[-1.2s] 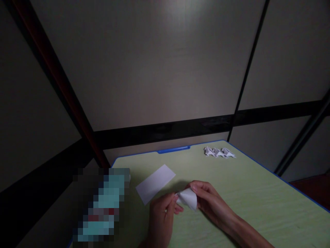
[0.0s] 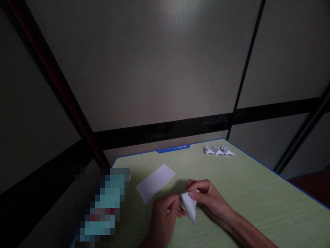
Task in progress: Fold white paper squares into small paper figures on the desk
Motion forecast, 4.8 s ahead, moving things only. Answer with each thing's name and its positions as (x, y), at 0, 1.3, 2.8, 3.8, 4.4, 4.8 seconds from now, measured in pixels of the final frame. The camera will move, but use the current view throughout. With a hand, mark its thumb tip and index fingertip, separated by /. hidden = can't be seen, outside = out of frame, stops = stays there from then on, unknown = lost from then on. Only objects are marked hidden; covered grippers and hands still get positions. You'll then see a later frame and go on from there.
folded white paper square: (190, 204) (193, 208) (190, 203) (190, 204) (186, 198) (185, 197)
left hand: (179, 197)/(184, 213) (189, 202)/(190, 218) (186, 201)/(186, 217) (186, 202)/(185, 219) (182, 196)/(184, 210) (181, 195)/(184, 206)
right hand: (190, 195)/(189, 194) (188, 194)/(188, 204) (186, 195)/(187, 198) (187, 193)/(187, 197) (184, 193)/(188, 191) (185, 190)/(188, 191)

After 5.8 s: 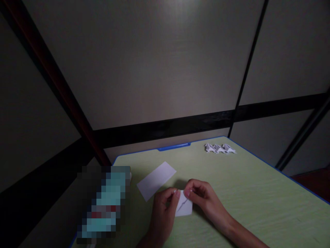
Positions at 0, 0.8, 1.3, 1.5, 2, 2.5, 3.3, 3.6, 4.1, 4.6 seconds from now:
folded white paper square: (184, 203) (179, 190) (178, 195) (179, 198) (182, 201) (183, 201) (183, 202) (181, 201) (183, 203) (189, 215)
left hand: (180, 191)/(181, 205) (179, 186)/(182, 193) (178, 188)/(182, 195) (180, 191)/(181, 198) (184, 195)/(182, 206) (184, 196)/(184, 204) (187, 195)/(185, 205) (185, 194)/(183, 204) (187, 196)/(184, 205) (189, 205)/(185, 211)
right hand: (183, 192)/(187, 198) (182, 192)/(186, 193) (186, 194)/(183, 193) (186, 198)/(183, 201) (185, 193)/(188, 198) (184, 189)/(190, 197) (183, 188)/(190, 195) (183, 192)/(188, 195) (185, 192)/(192, 199) (184, 194)/(191, 204)

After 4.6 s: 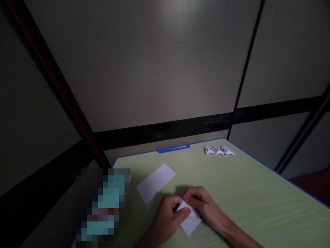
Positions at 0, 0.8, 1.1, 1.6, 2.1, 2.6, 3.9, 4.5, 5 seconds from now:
folded white paper square: (188, 217) (182, 189) (183, 194) (180, 193) (177, 192) (178, 192) (178, 193) (179, 193) (179, 195)
left hand: (188, 207)/(184, 213) (180, 192)/(179, 206) (183, 194)/(181, 203) (184, 194)/(184, 198) (182, 191)/(182, 195) (182, 192)/(183, 192) (180, 192)/(184, 189) (184, 193)/(186, 191) (182, 195)/(185, 191)
right hand: (183, 196)/(190, 206) (186, 187)/(190, 180) (187, 186)/(187, 186) (186, 188)/(188, 188) (182, 194)/(188, 189) (182, 194)/(186, 195) (186, 196)/(184, 203) (185, 192)/(186, 190) (188, 197)/(185, 202)

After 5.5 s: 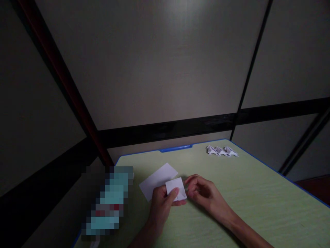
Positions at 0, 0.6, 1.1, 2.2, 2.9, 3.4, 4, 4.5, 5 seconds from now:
folded white paper square: (176, 189) (178, 190) (178, 193) (179, 190) (182, 204) (185, 201) (186, 202) (185, 203) (184, 203)
left hand: (181, 188)/(183, 189) (183, 189)/(184, 190) (185, 192)/(186, 193) (182, 187)/(183, 194) (186, 195)/(185, 208) (186, 197)/(185, 204) (188, 199)/(187, 207) stops
right hand: (189, 194)/(188, 196) (187, 196)/(189, 199) (185, 195)/(188, 197) (180, 198)/(185, 210) (189, 200)/(187, 198) (190, 195)/(190, 197) (187, 192)/(191, 195) (186, 192)/(190, 196) (186, 191)/(191, 200)

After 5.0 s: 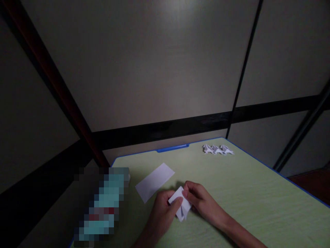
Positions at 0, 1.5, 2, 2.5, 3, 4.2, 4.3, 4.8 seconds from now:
folded white paper square: (180, 203) (187, 194) (175, 190) (178, 192) (177, 193) (172, 189) (172, 189) (172, 191)
left hand: (184, 198)/(184, 207) (185, 200)/(182, 207) (176, 187)/(175, 198) (181, 191)/(184, 195) (179, 193)/(183, 192) (179, 188)/(179, 188) (179, 188)/(179, 189) (180, 190)/(180, 191)
right hand: (182, 191)/(187, 200) (186, 182)/(187, 182) (181, 194)/(187, 188) (183, 190)/(184, 192) (183, 200)/(182, 203) (183, 193)/(185, 197) (183, 194)/(185, 197) (180, 195)/(182, 193)

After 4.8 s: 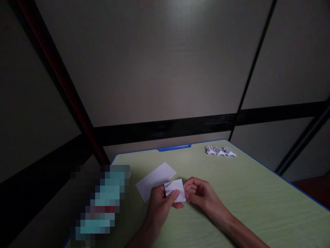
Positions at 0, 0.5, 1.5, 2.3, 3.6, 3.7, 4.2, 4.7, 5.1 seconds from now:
folded white paper square: (175, 191) (175, 191) (178, 193) (176, 192) (180, 195) stops
left hand: (182, 190)/(183, 191) (181, 190)/(181, 196) (184, 192)/(185, 201) (179, 187)/(183, 195) (185, 191)/(187, 193) (185, 191)/(187, 193) (187, 195)/(188, 192) (185, 196)/(188, 191) (183, 196)/(187, 194)
right hand: (184, 195)/(185, 193) (182, 193)/(185, 202) (187, 185)/(191, 203) (185, 191)/(189, 205) (184, 194)/(190, 190) (184, 194)/(190, 191) (187, 191)/(189, 194) (188, 196)/(186, 201) (189, 195)/(186, 201)

